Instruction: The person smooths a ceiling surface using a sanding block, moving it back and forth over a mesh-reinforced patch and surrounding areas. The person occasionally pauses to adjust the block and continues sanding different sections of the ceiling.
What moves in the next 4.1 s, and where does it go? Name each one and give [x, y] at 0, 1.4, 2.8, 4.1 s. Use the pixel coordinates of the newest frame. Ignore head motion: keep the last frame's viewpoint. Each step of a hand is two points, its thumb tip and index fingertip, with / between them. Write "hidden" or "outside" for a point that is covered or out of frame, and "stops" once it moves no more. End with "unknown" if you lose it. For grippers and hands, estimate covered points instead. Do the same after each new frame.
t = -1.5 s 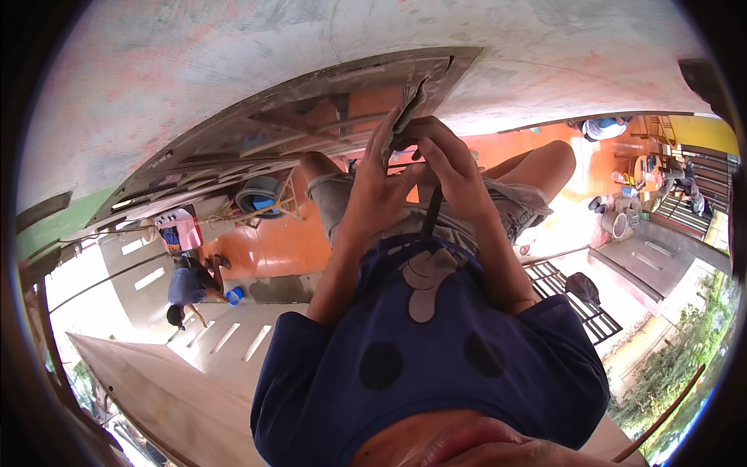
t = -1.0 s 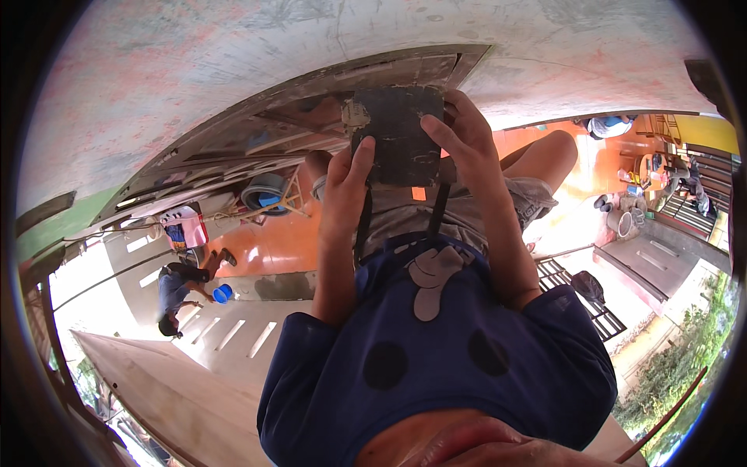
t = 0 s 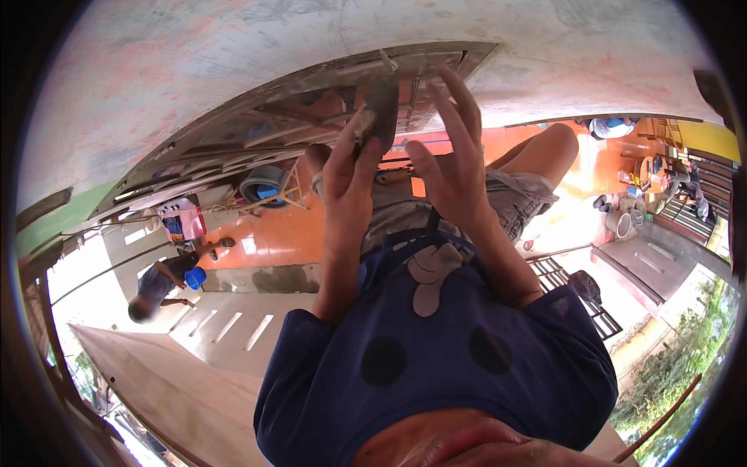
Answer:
dark sandpaper sanding block: [379, 107] [421, 149] [432, 158] [553, 9]
left hand: [371, 140]/[374, 109] [403, 155]/[394, 140] [424, 161]/[419, 156] [555, 38]/outside
right hand: [408, 145]/[437, 81] [428, 164]/[425, 137] [437, 152]/[440, 130] [491, 38]/[532, 4]

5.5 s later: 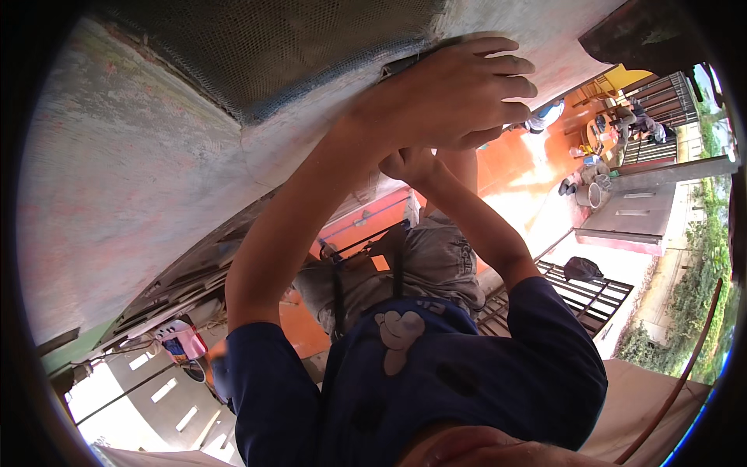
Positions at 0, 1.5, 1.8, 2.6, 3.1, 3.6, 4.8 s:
dark sandpaper sanding block: [409, 63] [271, 149] [326, 125] [476, 70] [397, 88] [308, 130] [378, 145]
left hand: [486, 125]/[513, 117] [298, 234]/[299, 209] [377, 194]/[368, 179] [313, 240]/[320, 241] [334, 246]/[334, 242] [341, 240]/[345, 235] [342, 247]/[347, 244]
right hand: [373, 138]/[368, 122] [261, 225]/[256, 167] [307, 175]/[317, 131] [468, 77]/[492, 63] [388, 80]/[455, 44] [299, 120]/[384, 54] [392, 192]/[394, 120]

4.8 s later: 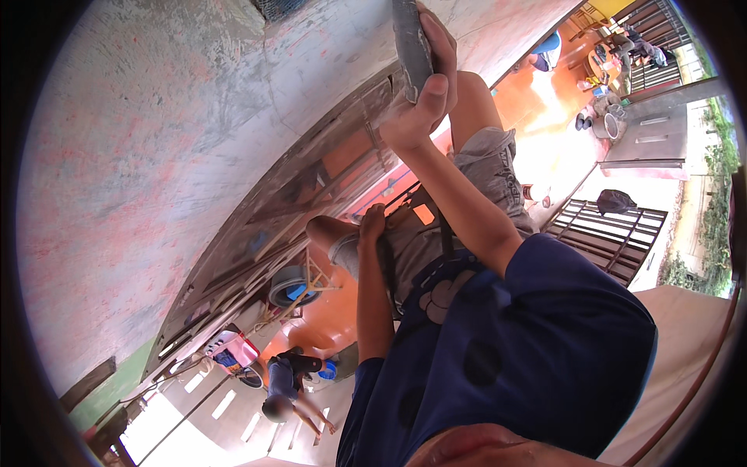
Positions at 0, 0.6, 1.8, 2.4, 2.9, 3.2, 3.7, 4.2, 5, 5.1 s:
dark sandpaper sanding block: [412, 47] [415, 49] [414, 24] [397, 30] [393, 43] [385, 42] outside [361, 65] [473, 14] [458, 20]
left hand: [379, 209]/[383, 206] [377, 207]/[381, 205] [379, 211]/[383, 208] [383, 182]/[386, 170] [364, 63]/[371, 81] [369, 45]/[378, 57] outside/[466, 9] [326, 71]/[342, 74] [446, 9]/[446, 33] [431, 18]/[434, 41]
right hand: [440, 89]/[421, 24] [403, 57]/[421, 18] outside outside/[426, 1] [417, 4]/[416, 25] [396, 15]/[403, 47] outside [359, 38]/[363, 59] outside/[467, 10] [458, 2]/[456, 17]

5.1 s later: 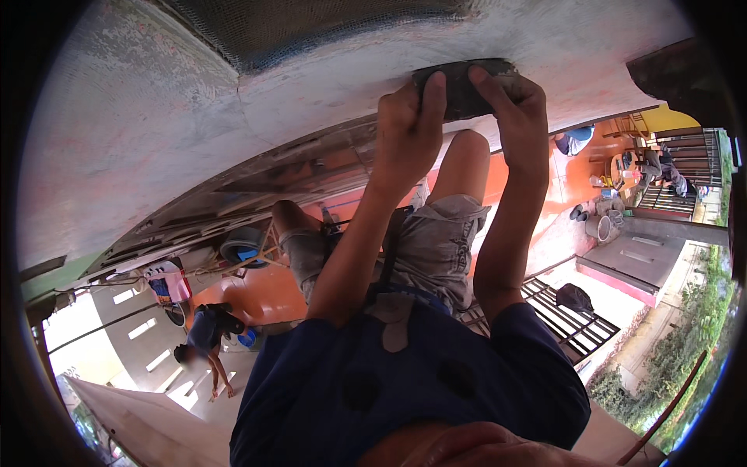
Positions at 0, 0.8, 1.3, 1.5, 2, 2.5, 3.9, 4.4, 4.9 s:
dark sandpaper sanding block: [462, 89] [422, 58] [360, 89] [341, 119] [304, 122] [505, 68] [277, 121] [278, 123] [474, 78]
left hand: [434, 78]/[433, 98] [383, 57]/[382, 90] [323, 91]/[330, 119] [316, 103]/[324, 128] [274, 114]/[291, 140] [489, 67]/[476, 79] [254, 120]/[278, 109] [260, 116]/[284, 107] [446, 77]/[440, 84]
right hand: [470, 71]/[463, 84] [432, 42]/[430, 61] [374, 73]/[375, 86] [342, 98]/[348, 106] [296, 102]/[308, 111] [516, 52]/[506, 52] [289, 112]/[308, 118] [291, 113]/[306, 113] [471, 65]/[462, 68]

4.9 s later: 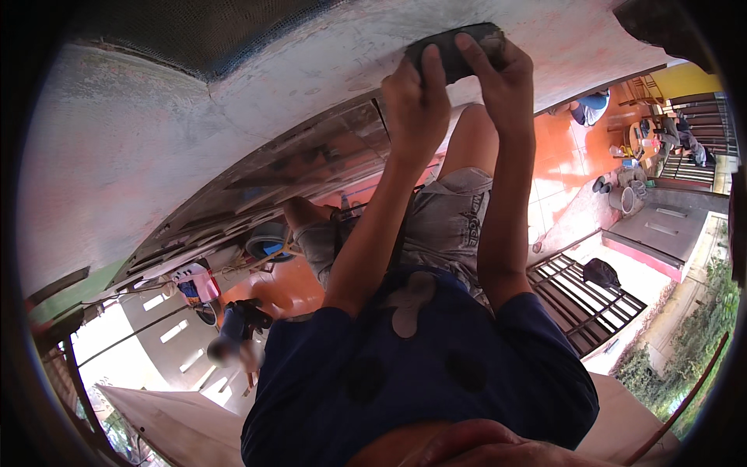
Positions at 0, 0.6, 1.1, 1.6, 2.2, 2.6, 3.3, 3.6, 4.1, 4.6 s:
dark sandpaper sanding block: [453, 54] [498, 45] [230, 148] [343, 87] [498, 42] [280, 126] [371, 88] [476, 101] [404, 151] [384, 178]
left hand: [421, 56]/[421, 65] [470, 37]/[458, 60] [218, 153]/[234, 144] [311, 97]/[328, 94] [464, 36]/[457, 52] [263, 127]/[285, 117] [351, 95]/[360, 94] [459, 126]/[460, 114] [390, 169]/[392, 175] [369, 177]/[371, 183]
right hand: [445, 40]/[439, 45] [496, 32]/[487, 38] [233, 145]/[246, 143] [339, 75]/[344, 74] [493, 24]/[486, 31] [283, 116]/[295, 115] [384, 81]/[383, 83] [492, 121]/[492, 96] [426, 164]/[421, 152] [395, 177]/[398, 125]

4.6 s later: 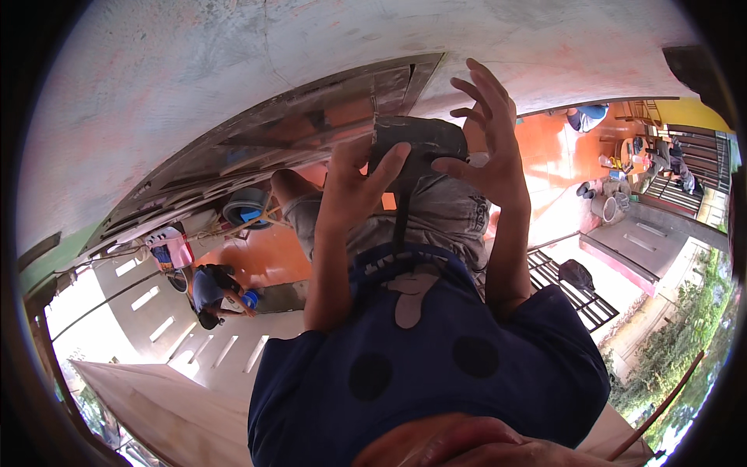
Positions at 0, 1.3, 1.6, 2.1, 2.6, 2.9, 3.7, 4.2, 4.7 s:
dark sandpaper sanding block: [420, 149] [419, 107] [417, 77] [430, 41] [409, 23] [411, 34] [555, 29] [289, 76] [560, 48]
left hand: [406, 146]/[402, 153] [386, 90]/[372, 86] [379, 100]/[348, 75] [417, 104]/[456, 71] [392, 88]/[424, 65] [377, 93]/[409, 54] [506, 34]/[561, 5] [246, 91]/[268, 52] [513, 45]/[550, 25]
right hand: [436, 150]/[449, 96] [436, 89]/[455, 86] [438, 58]/[460, 57] [480, 47]/[497, 41] [446, 64]/[430, 47] [429, 58]/[408, 43] [546, 33]/[536, 17] [329, 84]/[292, 65] [542, 45]/[547, 26]

